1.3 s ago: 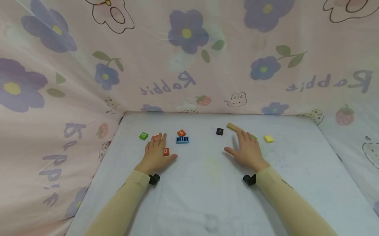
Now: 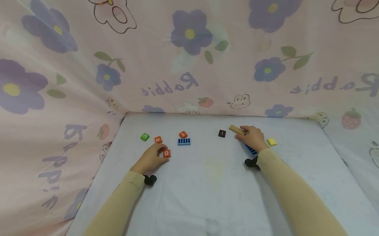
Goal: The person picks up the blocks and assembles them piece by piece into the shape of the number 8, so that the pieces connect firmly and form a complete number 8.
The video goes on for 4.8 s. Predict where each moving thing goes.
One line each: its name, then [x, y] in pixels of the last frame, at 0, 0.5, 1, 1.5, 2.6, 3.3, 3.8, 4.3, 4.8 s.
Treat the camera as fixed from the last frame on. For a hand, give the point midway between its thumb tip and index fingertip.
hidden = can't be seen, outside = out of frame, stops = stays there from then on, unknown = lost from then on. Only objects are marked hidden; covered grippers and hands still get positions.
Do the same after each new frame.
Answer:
orange letter O tile: [167, 153] [167, 153] [170, 152] [184, 152] [188, 148] [191, 149] stops
flat wooden plank: [237, 130] [237, 131] [236, 129] [224, 133] [206, 151] [204, 154] stops
left hand: [169, 155] [168, 155] [173, 153] [187, 153] [189, 149] stops
right hand: [241, 131] [241, 132] [240, 131] [228, 135] [209, 153] stops

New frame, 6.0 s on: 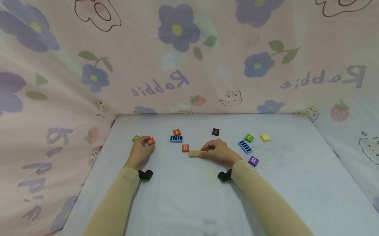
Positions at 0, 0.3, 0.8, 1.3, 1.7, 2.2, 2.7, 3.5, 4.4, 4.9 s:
orange letter R tile: [151, 142] [151, 141] [153, 142] [164, 146] [172, 150] [179, 158] [185, 162] stops
left hand: [152, 142] [151, 142] [153, 143] [165, 147] [174, 151] [181, 160] [187, 163] stops
right hand: [203, 154] [202, 154] [203, 154] [203, 154] [203, 154] [203, 154] [202, 153] [203, 153] [203, 153] [215, 148]

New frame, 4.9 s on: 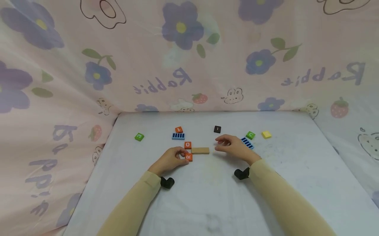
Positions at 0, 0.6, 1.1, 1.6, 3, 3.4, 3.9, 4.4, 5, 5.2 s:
green letter C tile: [250, 135] [251, 134] [250, 135] [250, 135] [215, 141] [213, 141] [211, 143] stops
right hand: [217, 145] [250, 133] [255, 135] [253, 136] [218, 143] [215, 143] stops

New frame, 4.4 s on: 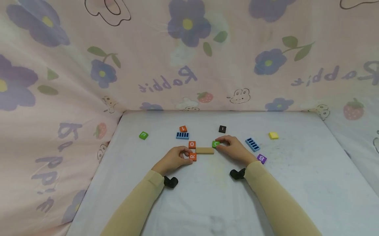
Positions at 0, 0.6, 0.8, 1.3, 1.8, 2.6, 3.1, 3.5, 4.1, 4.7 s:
right hand: [218, 145] [218, 145] [218, 145] [218, 145] [218, 145] [219, 144] [225, 133] stops

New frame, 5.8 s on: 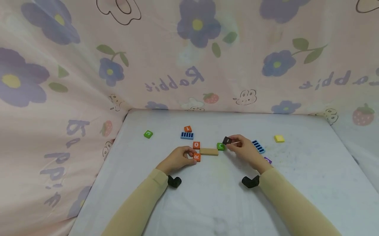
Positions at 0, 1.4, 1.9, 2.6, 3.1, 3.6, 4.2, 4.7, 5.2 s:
black letter I tile: [227, 141] [221, 158] stops
left hand: [198, 159] [198, 158] [198, 159] [198, 158] [198, 159] [198, 159] [198, 158] [194, 153] [191, 129]
right hand: [230, 143] [225, 160] stops

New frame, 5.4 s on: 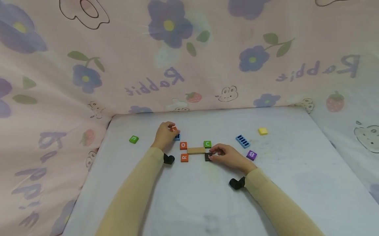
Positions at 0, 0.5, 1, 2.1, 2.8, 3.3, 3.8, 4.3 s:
orange letter T tile: [174, 129] [174, 130] [175, 129] [184, 136] stops
left hand: [178, 129] [177, 130] [177, 130] [185, 136] stops

